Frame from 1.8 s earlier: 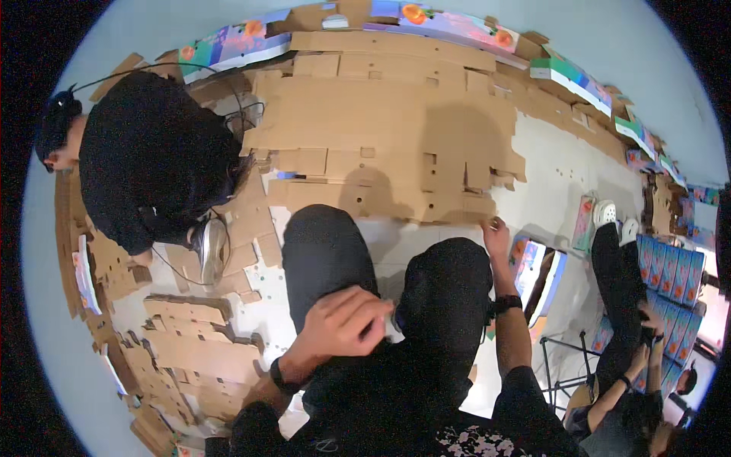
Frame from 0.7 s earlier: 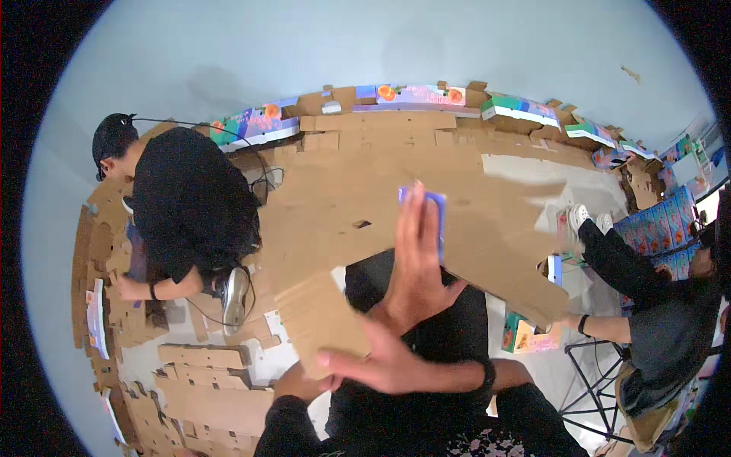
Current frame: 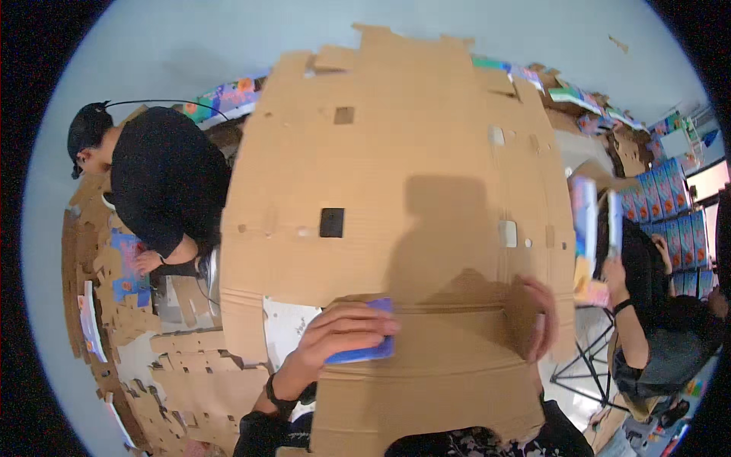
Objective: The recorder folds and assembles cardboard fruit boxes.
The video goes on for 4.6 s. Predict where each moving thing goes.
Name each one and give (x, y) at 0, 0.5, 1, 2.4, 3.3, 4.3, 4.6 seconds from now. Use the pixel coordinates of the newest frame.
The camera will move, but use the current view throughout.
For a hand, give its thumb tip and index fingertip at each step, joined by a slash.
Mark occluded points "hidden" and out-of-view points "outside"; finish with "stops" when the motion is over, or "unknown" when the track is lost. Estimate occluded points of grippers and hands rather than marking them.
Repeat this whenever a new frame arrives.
colorful printed cardboard fruit box: (405, 171) (409, 199) (408, 200) (375, 202) (378, 212) (385, 218) (380, 222)
left hand: (377, 364)/(381, 340) (366, 338)/(339, 307) (361, 325)/(342, 297) (229, 376)/(227, 344) (304, 382)/(259, 344) (341, 382)/(370, 351) (313, 402)/(341, 357)
right hand: (536, 308)/(527, 286) (518, 313)/(510, 296) (569, 300)/(574, 283) (490, 338)/(466, 304) (479, 332)/(460, 307) (510, 398)/(468, 357) (481, 388)/(475, 351)

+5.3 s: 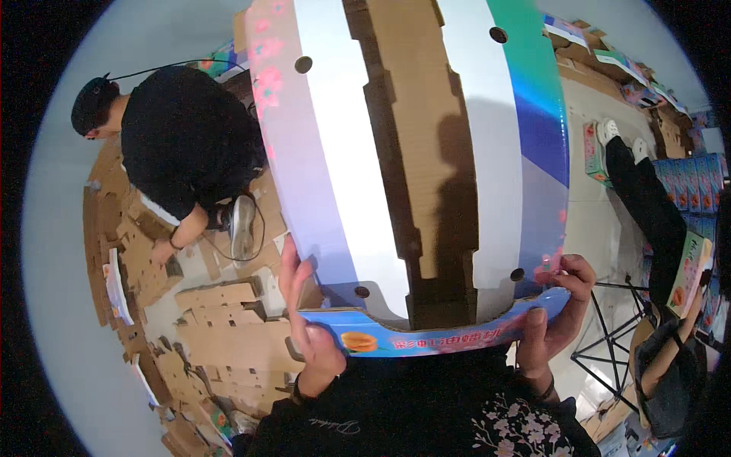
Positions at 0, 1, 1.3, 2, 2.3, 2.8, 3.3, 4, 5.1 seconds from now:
colorful printed cardboard fruit box: (417, 166) (402, 170) (421, 249) (439, 256) (438, 259) (435, 213) (411, 73) (412, 138) (415, 140)
left hand: (306, 330)/(301, 254) (382, 350)/(366, 312) (249, 309)/(214, 244) (288, 279)/(251, 239) (289, 292)/(276, 264) (234, 169)/(256, 150) (235, 103)/(277, 49) (325, 272)/(343, 244) (370, 322)/(337, 285)
right hand: (531, 308)/(554, 274) (586, 253)/(594, 196) (603, 227)/(600, 152) (594, 227)/(604, 180) (596, 209)/(605, 177) (644, 155)/(658, 121) (508, 241)/(592, 119) (515, 241)/(534, 202) (507, 314)/(522, 278)

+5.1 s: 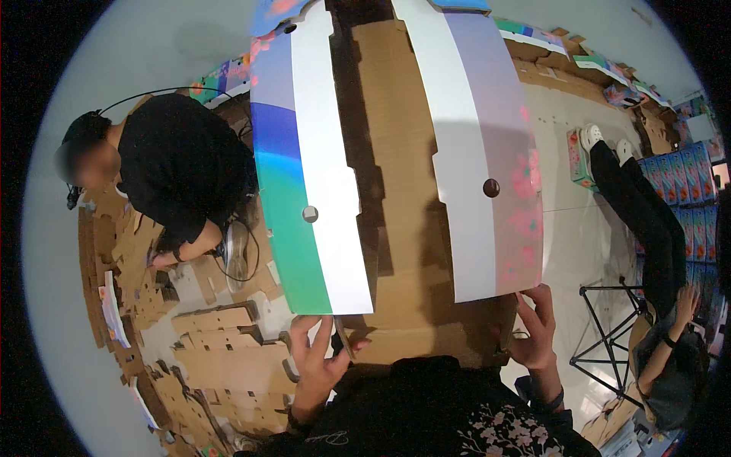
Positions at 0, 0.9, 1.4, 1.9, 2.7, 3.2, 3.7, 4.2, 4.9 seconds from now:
colorful printed cardboard fruit box: (397, 166) (398, 158) (396, 213) (399, 218) (404, 214) (402, 209) (399, 210) (433, 167) (534, 216)
left hand: (363, 342)/(329, 308) (331, 279)/(304, 255) (348, 374)/(311, 302) (346, 376)/(319, 333) (308, 342)/(304, 297) (317, 327)/(266, 285) (349, 315)/(314, 264) (482, 344)/(486, 292) (444, 291)/(451, 254)
right hand: (497, 327)/(508, 292) (500, 282)/(513, 232) (517, 346)/(525, 285) (503, 375)/(554, 296) (543, 316)/(538, 271) (538, 290)/(553, 250) (562, 241)/(587, 200) (503, 300)/(557, 213) (533, 250)/(557, 242)

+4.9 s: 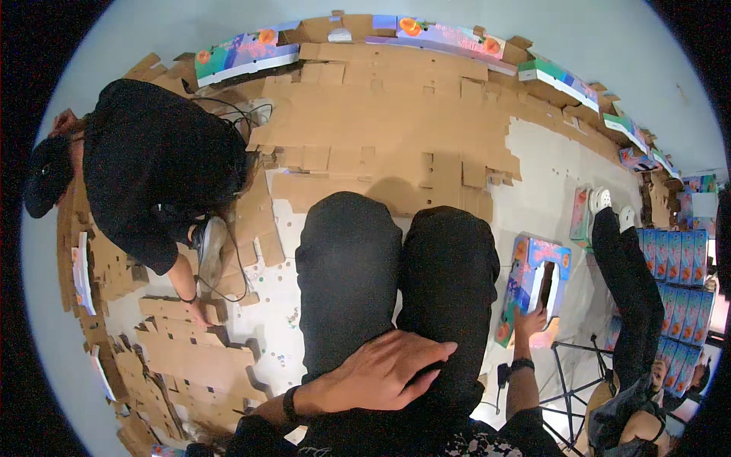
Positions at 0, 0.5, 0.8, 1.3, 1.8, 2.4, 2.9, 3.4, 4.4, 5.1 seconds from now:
colorful printed cardboard fruit box: (533, 291) (542, 303) stops
colorful printed cardboard fruit box: (386, 143) (386, 143) (380, 140) (385, 135) (407, 170) (391, 161) (400, 177) (446, 185) (426, 223) (433, 221)
left hand: (434, 374)/(451, 344) (439, 373)/(463, 352) (440, 376)/(464, 359) (443, 370)/(461, 361) (433, 365)/(450, 358) (488, 333)/(491, 240) (502, 277)/(503, 183) (390, 347)/(417, 330) (349, 376)/(327, 344) (355, 386)/(365, 374)
right hand: (516, 302)/(541, 299) (471, 208)/(490, 196) (483, 204)/(493, 200) (460, 198)/(462, 195) (580, 205)/(569, 200) (424, 395)/(387, 355) (330, 408)/(328, 388) (485, 353)/(494, 325) (519, 376)/(530, 358) (573, 438)/(585, 371)

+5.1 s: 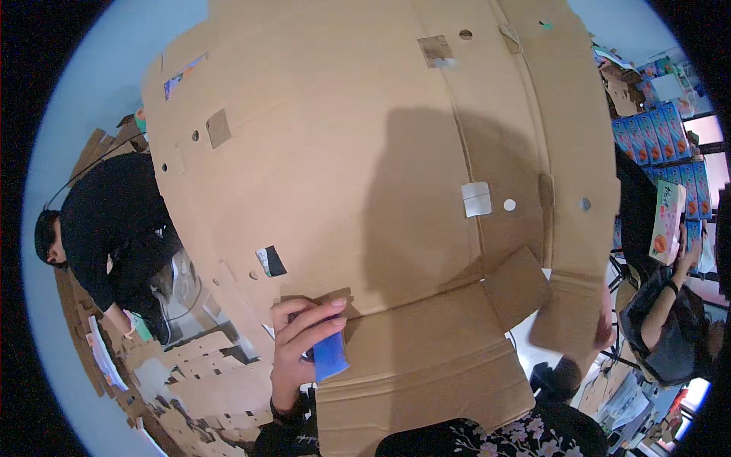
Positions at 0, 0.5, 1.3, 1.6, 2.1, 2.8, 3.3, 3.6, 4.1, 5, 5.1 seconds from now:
colorful printed cardboard fruit box: (348, 154) (342, 166) (312, 180) (322, 189) (361, 186) (357, 187) (361, 196) (365, 194) (347, 204) (347, 296) (345, 291)
left hand: (343, 340)/(341, 320) (335, 336)/(326, 306) (214, 425)/(191, 389) (271, 396)/(234, 376) (323, 395)/(360, 360) (326, 389)/(258, 335) (294, 381)/(265, 316) (287, 354)/(253, 302) (263, 368)/(225, 323) (189, 334)/(180, 294) (175, 319)/(175, 286)
right hand: (600, 335)/(587, 260) (518, 282)/(534, 246) (473, 300)/(443, 272) (477, 305)/(446, 272) (514, 348)/(472, 311) (509, 330)/(514, 278) (510, 307)/(518, 264) (502, 299)/(518, 249) (546, 296)/(542, 204) (532, 349)/(503, 245) (530, 347)/(500, 241)

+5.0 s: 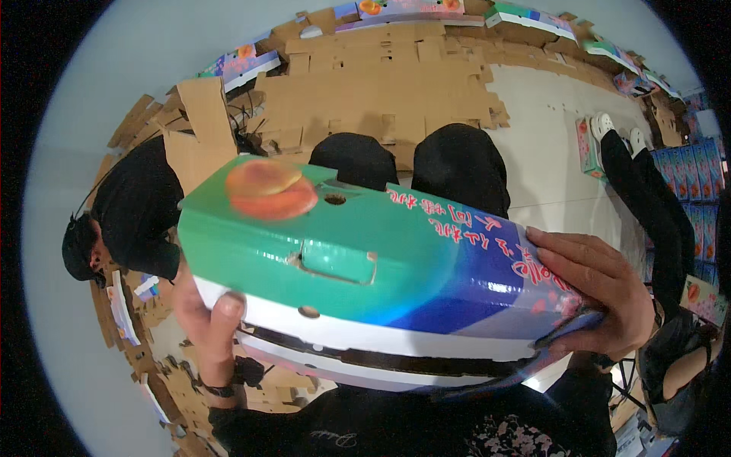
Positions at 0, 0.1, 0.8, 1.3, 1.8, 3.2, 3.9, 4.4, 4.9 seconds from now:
colorful printed cardboard fruit box: (394, 280) (393, 275) (341, 128) (405, 152) (411, 161) (407, 140) (407, 200) stops
left hand: (223, 296)/(219, 257) (211, 280)/(215, 249) (135, 160)/(171, 73) (327, 265)/(338, 200) (314, 307)/(283, 287) (358, 314)/(307, 247) (340, 383)/(327, 330) (348, 386)/(317, 335) (294, 351)/(271, 295)
right hand: (557, 362)/(548, 253) (556, 359)/(546, 248) (530, 269)/(581, 152) (497, 250)/(513, 190) (527, 239)/(566, 198) (510, 287)/(541, 224) (529, 362)/(535, 309) (538, 349)/(569, 267) (555, 330)/(557, 260)

